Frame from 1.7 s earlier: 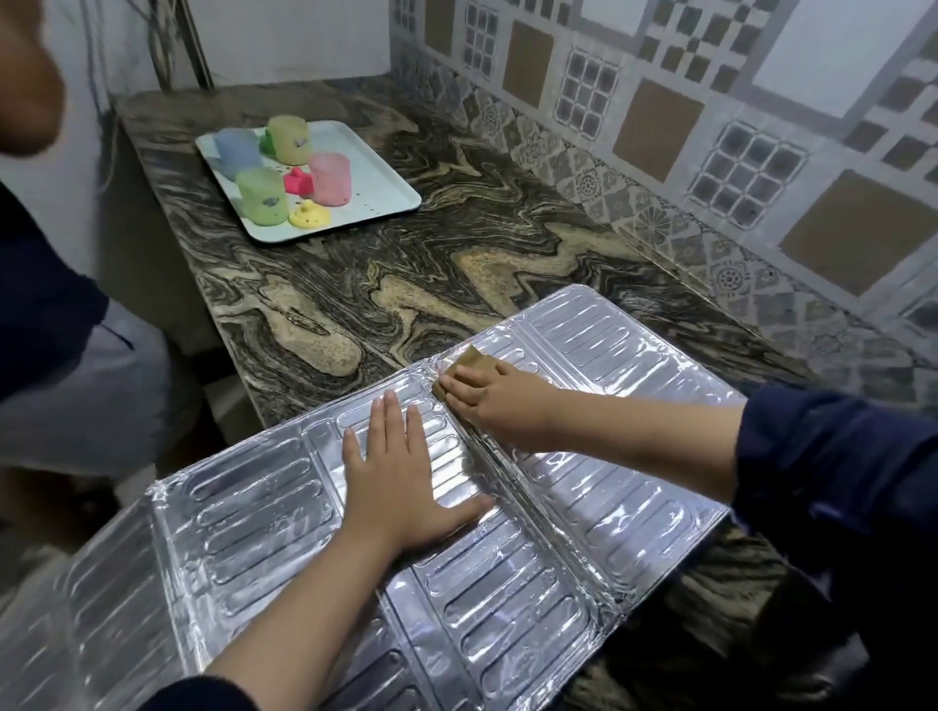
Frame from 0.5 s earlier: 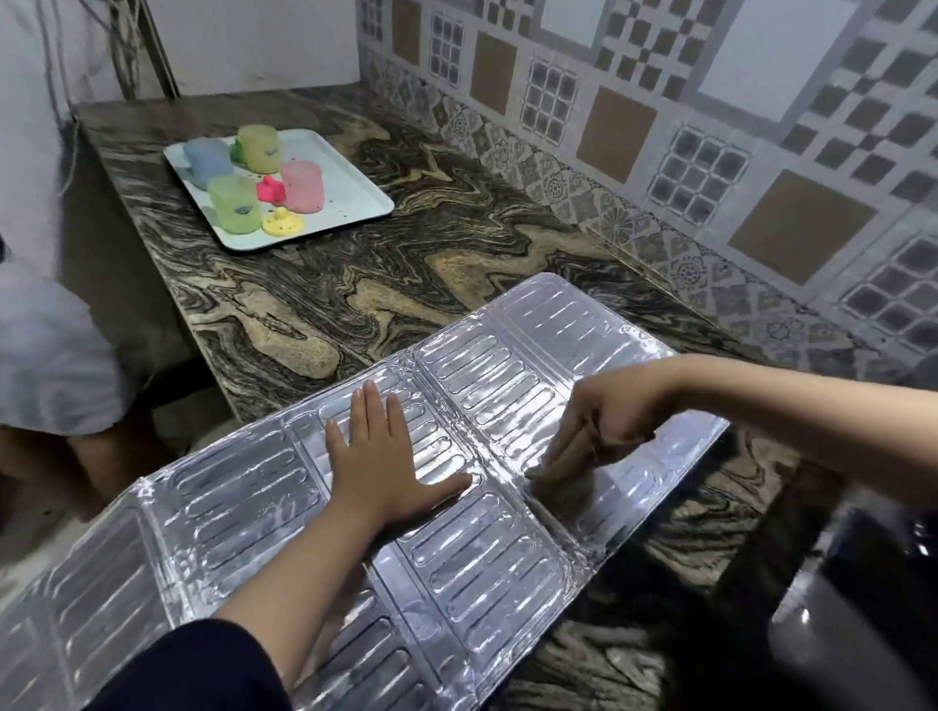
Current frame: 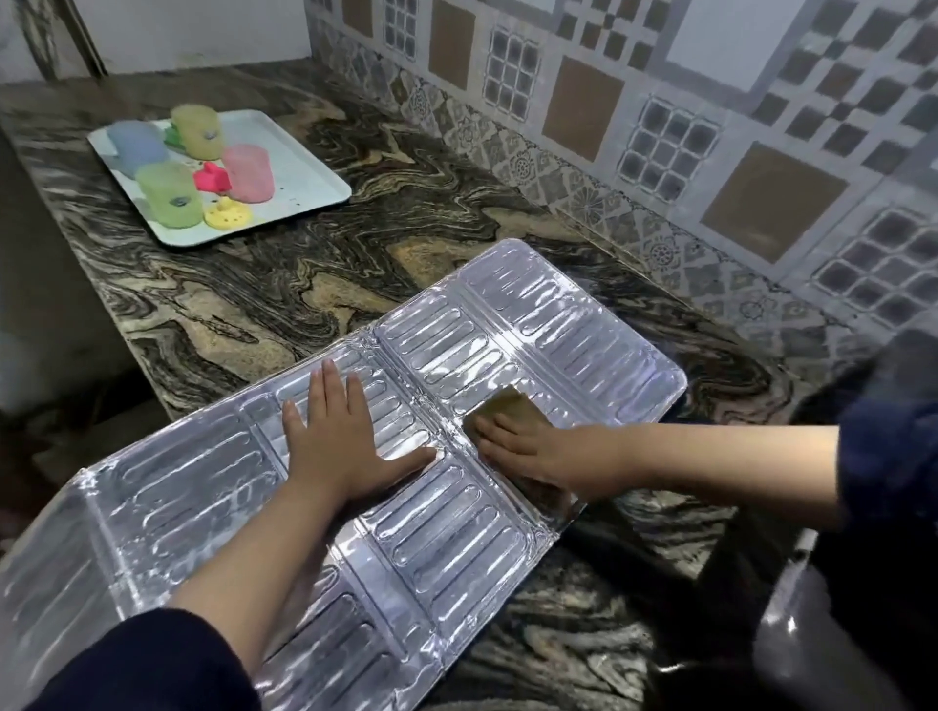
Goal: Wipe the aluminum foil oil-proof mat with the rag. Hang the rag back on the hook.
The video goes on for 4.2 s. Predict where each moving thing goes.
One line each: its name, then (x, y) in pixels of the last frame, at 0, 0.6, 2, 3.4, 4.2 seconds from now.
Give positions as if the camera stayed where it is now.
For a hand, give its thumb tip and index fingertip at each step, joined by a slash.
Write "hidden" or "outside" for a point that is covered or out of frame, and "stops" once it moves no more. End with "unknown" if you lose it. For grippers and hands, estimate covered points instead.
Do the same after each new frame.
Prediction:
olive-brown rag: (513, 432) (613, 358) (667, 354) hidden outside
left hand: (438, 448)/(349, 367) (434, 444)/(348, 367) (622, 354)/(613, 338) unknown
right hand: (548, 487)/(481, 432) (626, 398)/(592, 330) (713, 348)/(681, 337) unknown

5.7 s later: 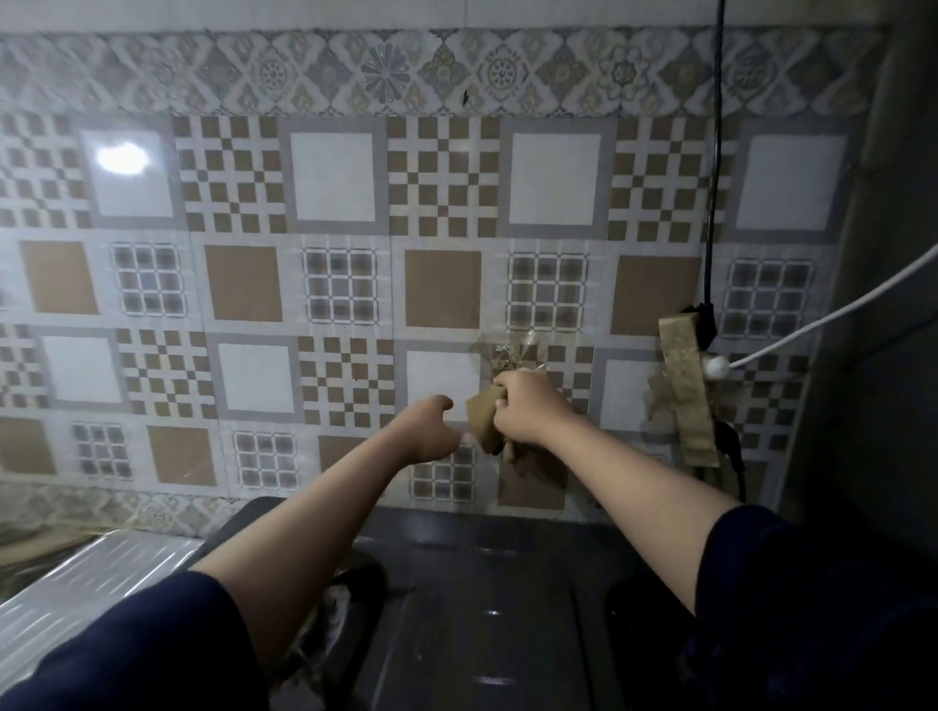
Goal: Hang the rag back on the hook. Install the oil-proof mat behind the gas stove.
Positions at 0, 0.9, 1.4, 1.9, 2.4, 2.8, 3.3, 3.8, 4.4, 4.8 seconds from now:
olive-brown rag: (495, 422) hidden hidden hidden hidden hidden hidden hidden hidden (302, 402)
folding aluminum foil mat: (81, 586) outside outside outside outside outside outside outside (131, 423) (188, 445)
left hand: (456, 430)/(446, 392) outside outside outside outside outside outside outside outside (51, 427)/(64, 425)
right hand: (501, 405)/(494, 395) outside outside outside outside outside outside outside (221, 349)/(235, 345) (262, 367)/(267, 370)

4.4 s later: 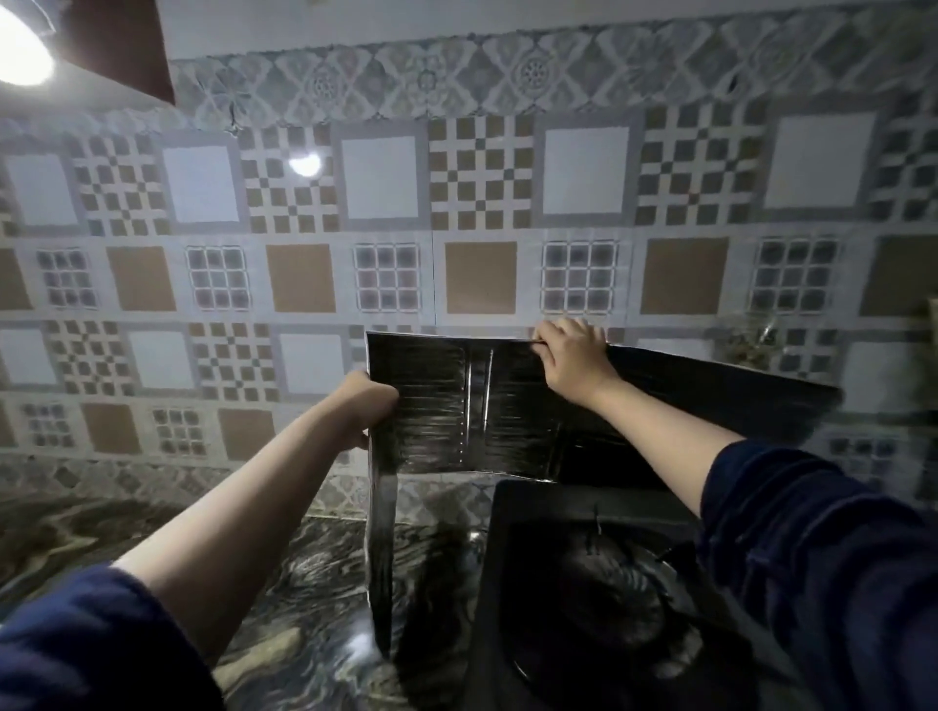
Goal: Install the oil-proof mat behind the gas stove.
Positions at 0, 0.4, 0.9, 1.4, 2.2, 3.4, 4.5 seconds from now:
folding aluminum foil mat: (491, 410) (514, 431) (555, 430) (568, 445) (599, 428) (609, 430) (573, 446)
left hand: (383, 406)/(398, 401) (414, 413)/(425, 412) (442, 431)/(458, 425) (457, 449)/(468, 450) (500, 420)/(506, 426) (500, 472)/(511, 477) (500, 459)/(513, 465)
right hand: (541, 345)/(543, 342) (555, 362)/(552, 364) (587, 365)/(584, 367) (607, 410)/(605, 413) (658, 380)/(641, 375) (496, 394)/(511, 380) (487, 414)/(499, 380)

